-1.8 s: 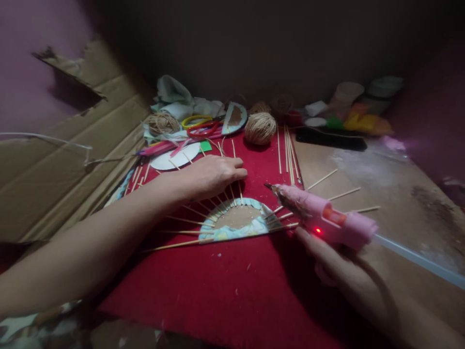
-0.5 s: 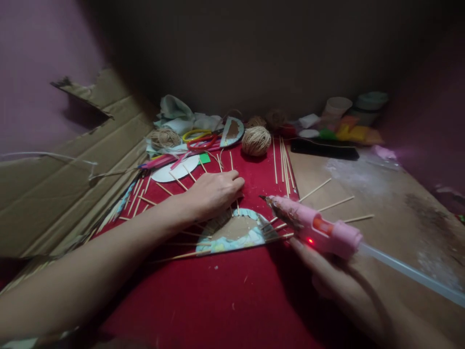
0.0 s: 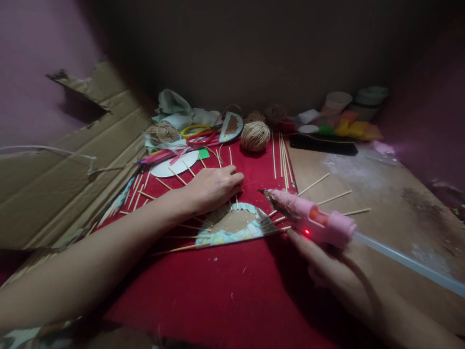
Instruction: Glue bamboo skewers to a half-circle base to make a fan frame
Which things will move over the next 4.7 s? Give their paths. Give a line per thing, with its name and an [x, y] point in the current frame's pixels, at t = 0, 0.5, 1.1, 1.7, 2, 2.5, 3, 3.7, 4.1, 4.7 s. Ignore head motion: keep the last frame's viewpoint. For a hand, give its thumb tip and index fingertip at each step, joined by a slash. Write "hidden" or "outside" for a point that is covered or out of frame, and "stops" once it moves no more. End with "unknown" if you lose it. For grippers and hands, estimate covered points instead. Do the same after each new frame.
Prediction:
pink hot glue gun: [314, 220] [315, 220] [296, 217] [297, 216] [304, 218] [425, 175] [420, 175] [377, 191] [354, 209] [318, 237]
bamboo skewer: hidden hidden hidden hidden hidden hidden hidden [267, 133] [254, 162] [250, 163]
left hand: [240, 188]/[235, 186] [239, 188]/[232, 187] [237, 188]/[232, 190] [238, 188]/[232, 191] [220, 158]/[223, 160] [235, 156]/[241, 156] [277, 159]/[271, 162] [258, 154]/[256, 162] [248, 181]/[252, 175] [244, 181]/[250, 174]
right hand: [284, 224]/[275, 192] [287, 232]/[277, 200] [274, 224]/[260, 214] [275, 224]/[260, 216] [281, 227]/[263, 220] [386, 184]/[364, 192] [387, 174]/[361, 189] [342, 194]/[329, 210] unknown

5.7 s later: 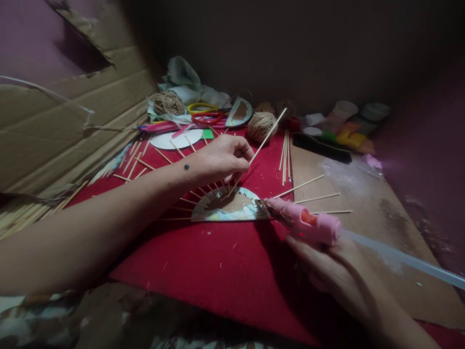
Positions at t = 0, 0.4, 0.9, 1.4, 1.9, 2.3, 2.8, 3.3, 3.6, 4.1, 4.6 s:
pink hot glue gun: [307, 223] [304, 223] [310, 221] [302, 224] [311, 223] [304, 224] [304, 222] [305, 222] [345, 221] [373, 227] [377, 230]
bamboo skewer: [256, 153] [257, 153] [258, 153] [257, 154] [257, 154] [257, 154] [258, 154] [259, 153] [281, 156] [286, 174] [285, 181]
left hand: [246, 169]/[254, 164] [247, 169]/[253, 163] [247, 170]/[254, 164] [247, 170]/[255, 164] [246, 171]/[255, 164] [245, 172]/[256, 164] [246, 172]/[255, 165] [248, 171]/[258, 164] [265, 175]/[273, 172] [270, 185]/[274, 187] [269, 186]/[274, 189]
right hand: [284, 241]/[275, 207] [282, 234]/[270, 205] [286, 231]/[277, 205] [280, 235]/[269, 207] [285, 232]/[276, 204] [280, 233]/[272, 206] [281, 232]/[272, 204] [282, 232]/[273, 203] [313, 229]/[302, 203] [340, 227]/[332, 212] [343, 234]/[348, 249]

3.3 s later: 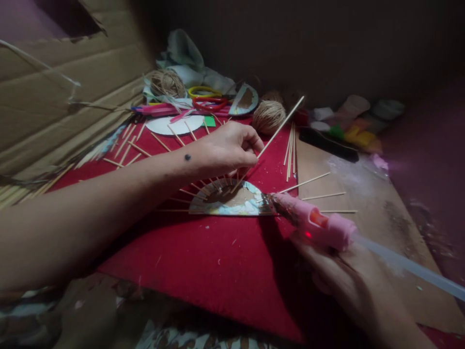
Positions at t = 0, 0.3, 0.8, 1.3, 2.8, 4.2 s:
pink hot glue gun: [314, 222] [357, 222] [386, 230] [391, 234] [387, 231] [381, 230]
bamboo skewer: [267, 143] [289, 149] [290, 169] [288, 177] stops
left hand: [253, 164]/[263, 156] [271, 169]/[279, 166] [275, 180]/[278, 182] [273, 181]/[277, 184] [273, 181]/[276, 184] [249, 187]/[246, 194]
right hand: [289, 231]/[279, 199] [322, 229]/[309, 201] [350, 229]/[339, 212] [354, 236]/[355, 252] [352, 229]/[357, 265] [349, 228]/[336, 213]

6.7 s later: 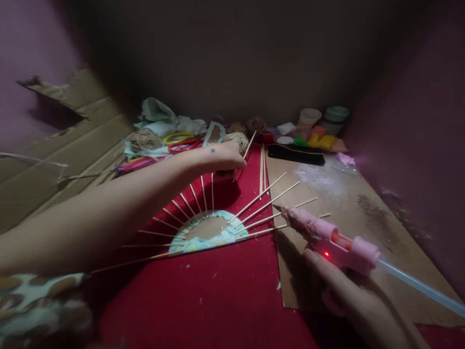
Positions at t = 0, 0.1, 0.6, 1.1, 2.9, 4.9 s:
pink hot glue gun: hidden [321, 245] [253, 234] [244, 233] [241, 240] hidden
bamboo skewer: [245, 155] [237, 149] [199, 146] [199, 148] [196, 147] [254, 186]
left hand: [240, 171]/[237, 180] [220, 179]/[216, 188] [187, 209]/[183, 214] [184, 213]/[181, 217] [186, 211]/[180, 216] [240, 206]/[235, 213]

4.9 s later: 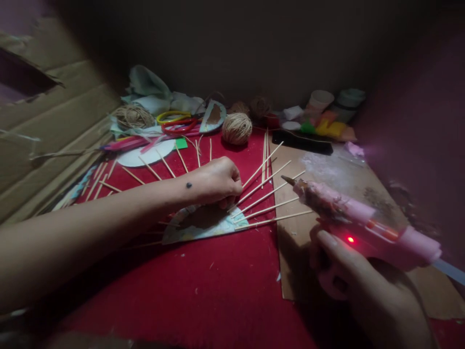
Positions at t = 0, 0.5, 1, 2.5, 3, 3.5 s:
pink hot glue gun: hidden [380, 214] [382, 216] [381, 227] [366, 248] [364, 261]
bamboo skewer: [256, 173] [255, 176] [254, 177] [250, 180] stops
left hand: [239, 195]/[234, 201] [239, 194]/[235, 201] [238, 195]/[236, 201] [239, 178]/[230, 189] [239, 189]/[230, 195] [241, 194]/[236, 201]

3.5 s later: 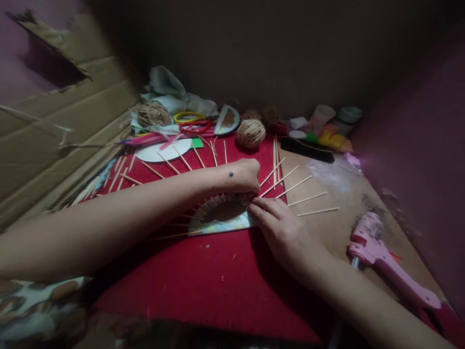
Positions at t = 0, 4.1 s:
pink hot glue gun: [372, 247] [340, 225]
left hand: [257, 192]/[251, 199] [209, 157]/[205, 159]
right hand: [261, 217]/[247, 207] [321, 233]/[297, 205]

